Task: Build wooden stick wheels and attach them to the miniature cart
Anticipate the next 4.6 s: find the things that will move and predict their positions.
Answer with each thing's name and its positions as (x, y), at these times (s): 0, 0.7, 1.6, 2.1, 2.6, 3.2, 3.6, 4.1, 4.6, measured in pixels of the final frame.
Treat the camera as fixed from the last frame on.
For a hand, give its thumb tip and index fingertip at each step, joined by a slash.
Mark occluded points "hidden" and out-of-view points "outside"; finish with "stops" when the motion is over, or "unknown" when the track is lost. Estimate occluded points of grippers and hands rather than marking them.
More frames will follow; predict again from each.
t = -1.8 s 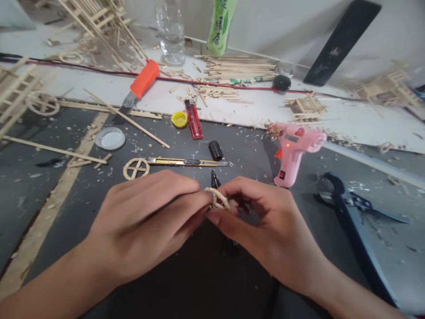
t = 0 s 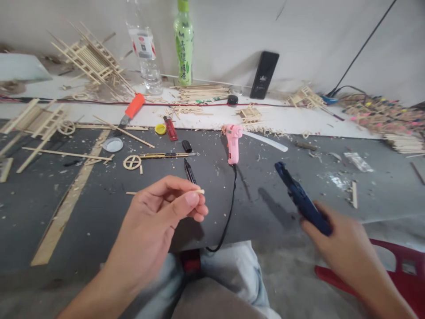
short wooden spoke piece: (199, 191) (216, 209) (206, 201) (206, 196) (197, 201) (187, 198) (184, 182) stops
dark blue cutting pliers: (300, 197) hidden (230, 229) (231, 218) (285, 189) (281, 171) stops
left hand: (204, 189)/(197, 192) (213, 210)/(210, 213) (201, 209)/(203, 205) (203, 202)/(206, 202) (196, 203)/(193, 202) (185, 202)/(184, 200) (176, 191)/(174, 176) (177, 188)/(176, 182) (178, 176)/(176, 170)

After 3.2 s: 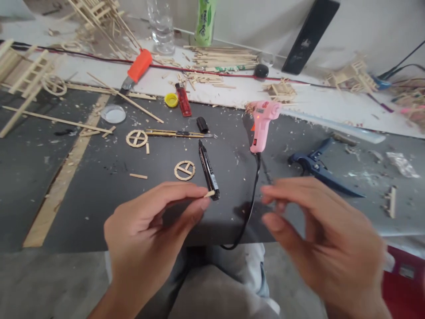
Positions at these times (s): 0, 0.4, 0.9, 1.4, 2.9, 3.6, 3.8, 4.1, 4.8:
small wooden stick wheel: (185, 170) (185, 170) (183, 175) (197, 166) (191, 175) (189, 175) stops
short wooden spoke piece: (209, 194) (205, 172) (206, 171) (207, 171) (199, 179) (197, 179) (196, 178) (196, 180) (195, 185)
left hand: (205, 198)/(206, 196) (195, 183)/(192, 163) (192, 176)/(191, 169) (199, 164)/(196, 155) (197, 179)/(187, 171) (198, 180)/(186, 169) (195, 176)/(184, 170) (197, 177)/(184, 167) (196, 183)/(183, 167)
right hand: (266, 209)/(262, 195) (213, 171)/(208, 180) (213, 171)/(209, 176) (213, 171)/(205, 179) (199, 182)/(202, 181) (197, 184)/(202, 186) (196, 178)/(200, 182) (197, 180)/(198, 175) (199, 183)/(196, 191)

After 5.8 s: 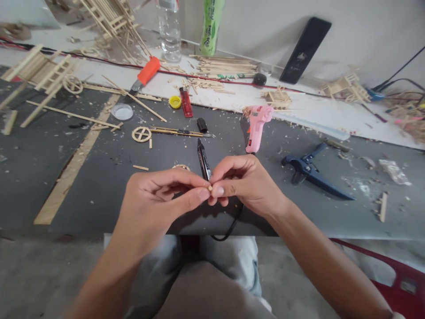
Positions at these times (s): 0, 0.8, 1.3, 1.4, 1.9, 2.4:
short wooden spoke piece: (210, 188) (194, 114) (197, 124) (199, 124) (204, 129) (206, 131)
pink hot glue gun: (258, 121) (258, 122) (268, 138) (270, 146) (259, 153) (257, 153)
left hand: (210, 187)/(212, 188) (187, 116)/(191, 118) (190, 122)/(193, 124) (193, 122)/(197, 126) (197, 127)/(202, 129) (199, 130)/(204, 133)
right hand: (211, 202)/(214, 183) (248, 128)/(253, 131) (250, 137)/(247, 146) (246, 154)/(250, 161) (238, 159)/(246, 170) (239, 160)/(245, 167)

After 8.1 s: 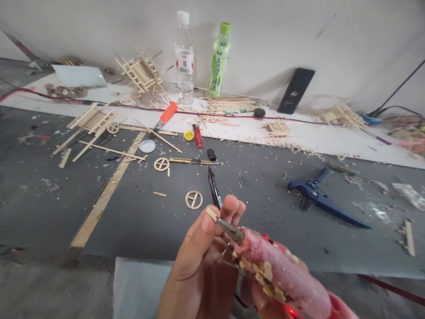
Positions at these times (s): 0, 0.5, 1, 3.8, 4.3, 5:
short wooden spoke piece: (212, 214) (211, 213) (178, 158) hidden hidden hidden
pink hot glue gun: hidden hidden (304, 193) (260, 150) stops
left hand: (207, 210)/(217, 214) (207, 208)/(217, 216) (177, 159)/(177, 160) unknown

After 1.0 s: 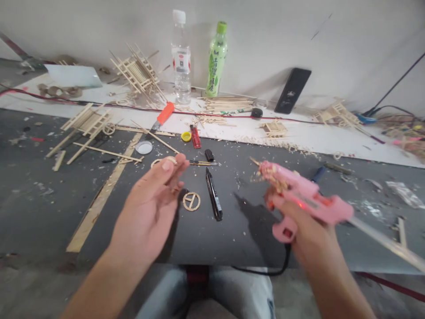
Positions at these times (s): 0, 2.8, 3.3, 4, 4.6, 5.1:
pink hot glue gun: (300, 193) (258, 151) stops
right hand: (271, 192)/(273, 204) (199, 205)/(197, 196) (200, 206)/(197, 199) (200, 213)/(201, 199) (201, 222)/(202, 210) (204, 219)/(203, 213)

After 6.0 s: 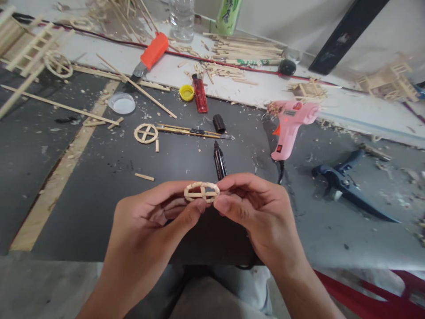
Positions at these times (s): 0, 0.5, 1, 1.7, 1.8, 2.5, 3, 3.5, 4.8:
small wooden stick wheel: (202, 192) (203, 194) (202, 195) (195, 182) (163, 147) (113, 143) (129, 170) (108, 170) hidden
red lighter: (200, 94) (200, 94) (200, 94) (200, 94) (200, 94) (200, 94) (199, 72) outside hidden
left hand: (211, 201)/(206, 190) (215, 214)/(211, 189) (212, 210)/(210, 193) (191, 186)/(196, 177) (158, 156)/(161, 146) (104, 155)/(103, 116) (114, 180)/(118, 147) (93, 177)/(75, 148) unknown
right hand: (205, 207)/(217, 189) (205, 204)/(217, 191) (203, 203)/(216, 195) (234, 179)/(230, 191) (253, 168)/(249, 183) (262, 172)/(260, 181) (201, 87)/(200, 85) (216, 16)/(212, 45) (173, 221)/(229, 224)

